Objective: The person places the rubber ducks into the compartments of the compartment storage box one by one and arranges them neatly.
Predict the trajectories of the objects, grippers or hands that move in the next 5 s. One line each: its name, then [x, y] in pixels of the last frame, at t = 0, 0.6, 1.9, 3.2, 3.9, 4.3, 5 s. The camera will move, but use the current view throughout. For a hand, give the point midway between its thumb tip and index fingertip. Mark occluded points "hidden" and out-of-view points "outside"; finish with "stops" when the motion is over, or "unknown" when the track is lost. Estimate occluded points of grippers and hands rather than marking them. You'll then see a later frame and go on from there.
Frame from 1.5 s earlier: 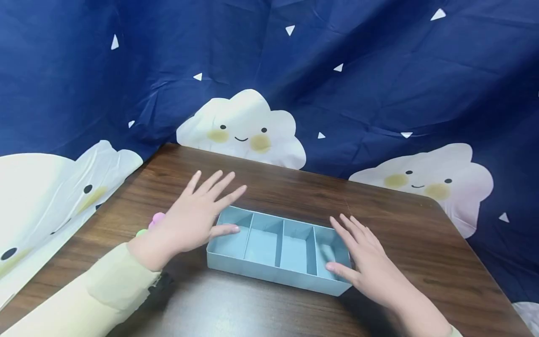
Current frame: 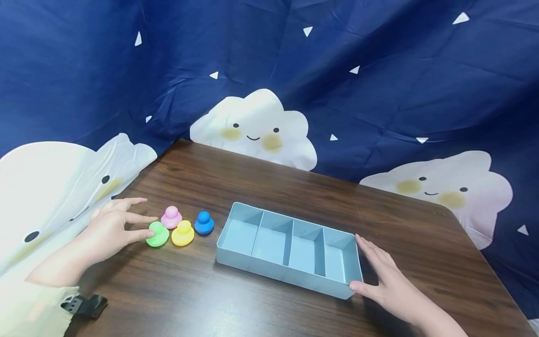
green rubber duck: [157, 235] [158, 235] [191, 219] [247, 225] [247, 230] [244, 234] [243, 236]
left hand: [163, 227] [164, 229] [194, 212] [252, 220] [253, 224] [251, 228] [250, 230]

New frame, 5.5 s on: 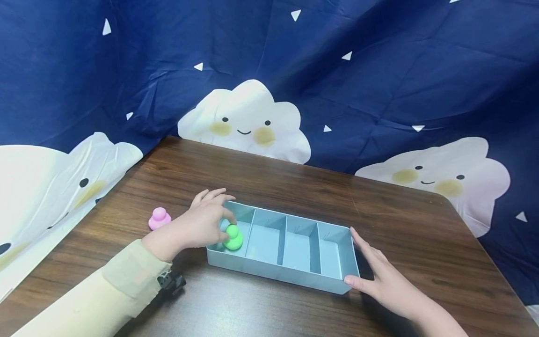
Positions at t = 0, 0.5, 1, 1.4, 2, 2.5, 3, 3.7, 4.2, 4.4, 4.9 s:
left hand: [238, 233] [239, 234] [237, 235] [235, 234] [237, 235] [236, 232] [173, 197] [167, 211] stops

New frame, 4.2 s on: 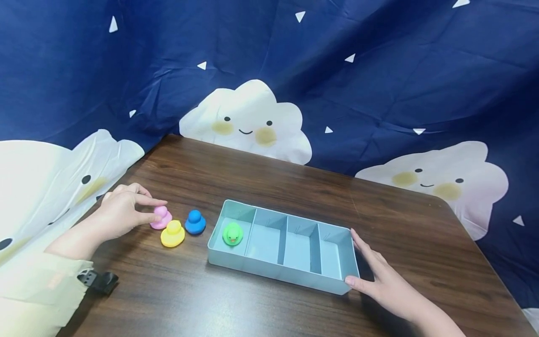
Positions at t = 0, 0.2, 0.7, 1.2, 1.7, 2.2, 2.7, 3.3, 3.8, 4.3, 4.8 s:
pink rubber duck: [161, 218] [161, 218] [161, 219] [161, 213] [168, 209] [186, 207] [211, 207] [232, 212] [245, 215] [256, 219] [264, 224]
left hand: [170, 211] [171, 211] [170, 212] [168, 206] [176, 203] [194, 200] [219, 200] [241, 207] [254, 211] [265, 213] [274, 220]

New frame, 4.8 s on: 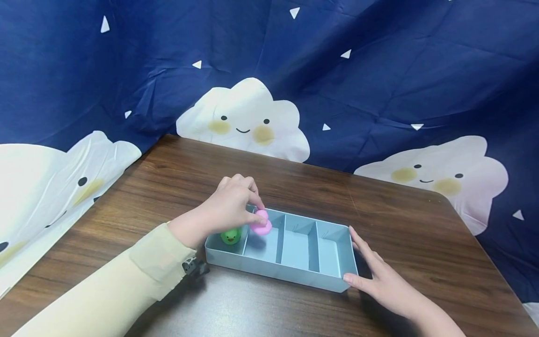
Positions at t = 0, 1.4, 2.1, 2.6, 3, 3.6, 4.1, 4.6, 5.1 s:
pink rubber duck: [261, 223] [261, 243] [261, 243] [263, 246] [263, 246] [267, 242] stops
left hand: [271, 218] [273, 238] [270, 240] [271, 239] [271, 239] [273, 240] [273, 239] [273, 237] [218, 185]

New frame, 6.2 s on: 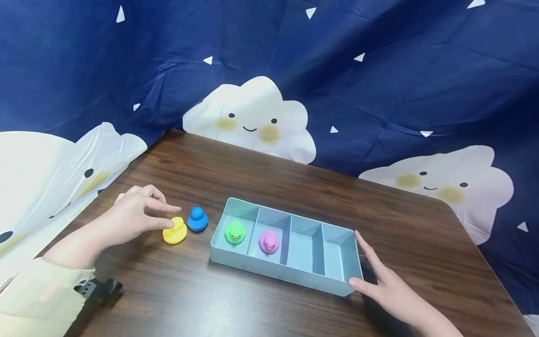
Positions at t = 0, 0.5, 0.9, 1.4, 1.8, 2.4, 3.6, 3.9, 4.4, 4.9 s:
yellow rubber duck: [174, 231] [174, 231] [175, 231] [175, 232] [176, 231] [181, 227] [206, 223] [212, 220] [231, 218] [247, 223]
left hand: [184, 218] [185, 224] [185, 224] [185, 225] [184, 224] [189, 220] [215, 215] [220, 213] [240, 211] [255, 217]

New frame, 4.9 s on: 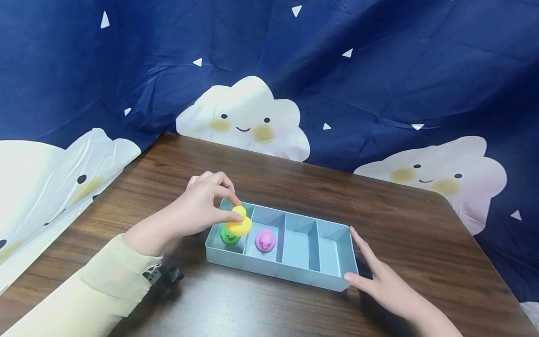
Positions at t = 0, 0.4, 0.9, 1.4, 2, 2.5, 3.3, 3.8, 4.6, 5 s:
yellow rubber duck: [239, 222] [247, 226] [253, 227] [262, 230] [266, 230] [274, 232] [285, 235] [295, 241] [301, 244] [300, 244]
left hand: [248, 216] [255, 219] [261, 221] [270, 224] [275, 224] [283, 226] [292, 230] [303, 236] [309, 239] [308, 240]

